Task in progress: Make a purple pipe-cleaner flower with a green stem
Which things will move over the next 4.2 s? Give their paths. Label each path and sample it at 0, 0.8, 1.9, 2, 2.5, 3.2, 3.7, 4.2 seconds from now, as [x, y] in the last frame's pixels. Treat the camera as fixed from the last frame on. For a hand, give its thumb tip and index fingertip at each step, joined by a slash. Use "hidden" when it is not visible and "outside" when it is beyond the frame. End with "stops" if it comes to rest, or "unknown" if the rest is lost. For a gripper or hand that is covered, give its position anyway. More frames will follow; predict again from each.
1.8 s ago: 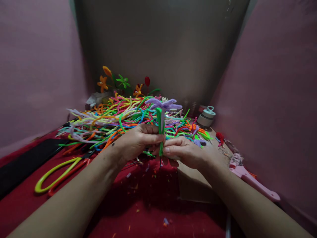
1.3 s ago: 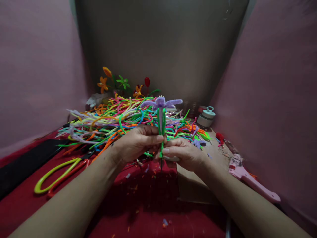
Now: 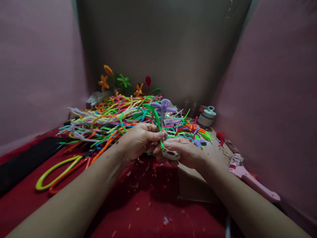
small white spool of thread: [171, 155] [170, 154] [170, 152] [171, 154] [172, 155] [169, 162] [169, 158] [172, 158]

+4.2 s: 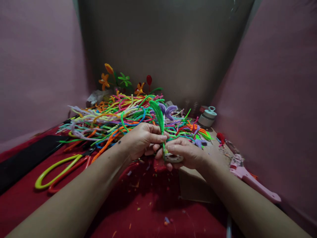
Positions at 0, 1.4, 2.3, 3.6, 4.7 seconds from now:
small white spool of thread: [173, 158] [175, 154] hidden [169, 152] [172, 158]
left hand: [170, 140]/[168, 140] [168, 142]/[169, 132] [165, 136]/[166, 133] [168, 133]/[163, 136] [169, 136]/[169, 138]
right hand: [167, 148]/[158, 159] [169, 148]/[165, 154] [162, 144]/[157, 140] [166, 142]/[155, 144] [166, 151]/[161, 160]

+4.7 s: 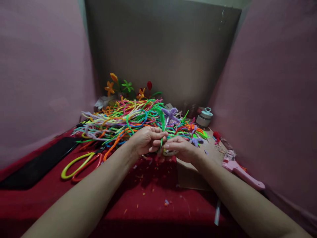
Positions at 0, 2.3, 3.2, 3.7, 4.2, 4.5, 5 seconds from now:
small white spool of thread: [170, 152] [174, 152] [173, 152] [174, 153] [175, 154] [176, 151] [177, 149]
scissors with yellow and red handles: [85, 165] hidden [150, 179] [111, 177] [79, 176] [93, 161] [83, 165]
right hand: [164, 146]/[161, 154] [166, 147]/[162, 147] [166, 147]/[163, 147] [167, 149]/[161, 146] [166, 148]/[162, 150] [169, 146]/[166, 151] [172, 141]/[167, 145]

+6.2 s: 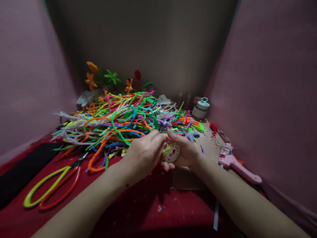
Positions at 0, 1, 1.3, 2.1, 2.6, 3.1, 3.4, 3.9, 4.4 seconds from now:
small white spool of thread: [171, 153] [166, 148] [167, 145] [168, 146] [164, 152] [164, 151] [170, 138] [183, 153] [194, 166]
left hand: [164, 145]/[165, 147] [165, 149]/[166, 148] [168, 151]/[166, 146] [169, 152]/[166, 142] [165, 143]/[163, 148] [165, 152]/[161, 160] [163, 155]/[158, 162] [151, 154]/[149, 154] [160, 148]/[154, 155]
right hand: [167, 132]/[159, 143] [170, 148]/[166, 131] [171, 148]/[168, 130] [172, 148]/[170, 132] [169, 152]/[167, 136] [165, 155]/[160, 142] [174, 137]/[167, 127] [177, 143]/[173, 143] [173, 138]/[172, 141]

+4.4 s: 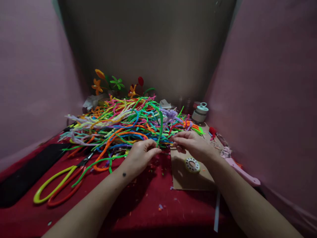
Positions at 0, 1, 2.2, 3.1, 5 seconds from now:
purple pipe-cleaner flower with green leaf and stem: [164, 124] [176, 130] [168, 129] [170, 137] [196, 120]
left hand: [161, 149]/[155, 156] [170, 150]/[172, 159] [169, 139]/[166, 131] [168, 147]/[178, 142] unknown
right hand: [174, 139]/[172, 143] [172, 138]/[177, 142] [163, 149]/[163, 147] [169, 143]/[164, 144] [196, 135]/[193, 148]

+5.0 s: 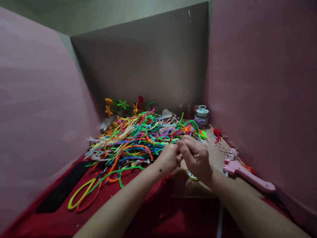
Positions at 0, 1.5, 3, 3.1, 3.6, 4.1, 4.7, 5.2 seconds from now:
right hand: [180, 143]/[180, 155] [166, 148]/[162, 149] [155, 156]/[156, 160] [153, 159]/[156, 163] [153, 163]/[155, 168] [154, 162]/[158, 166] [154, 160]/[158, 164] [151, 164]/[151, 165]

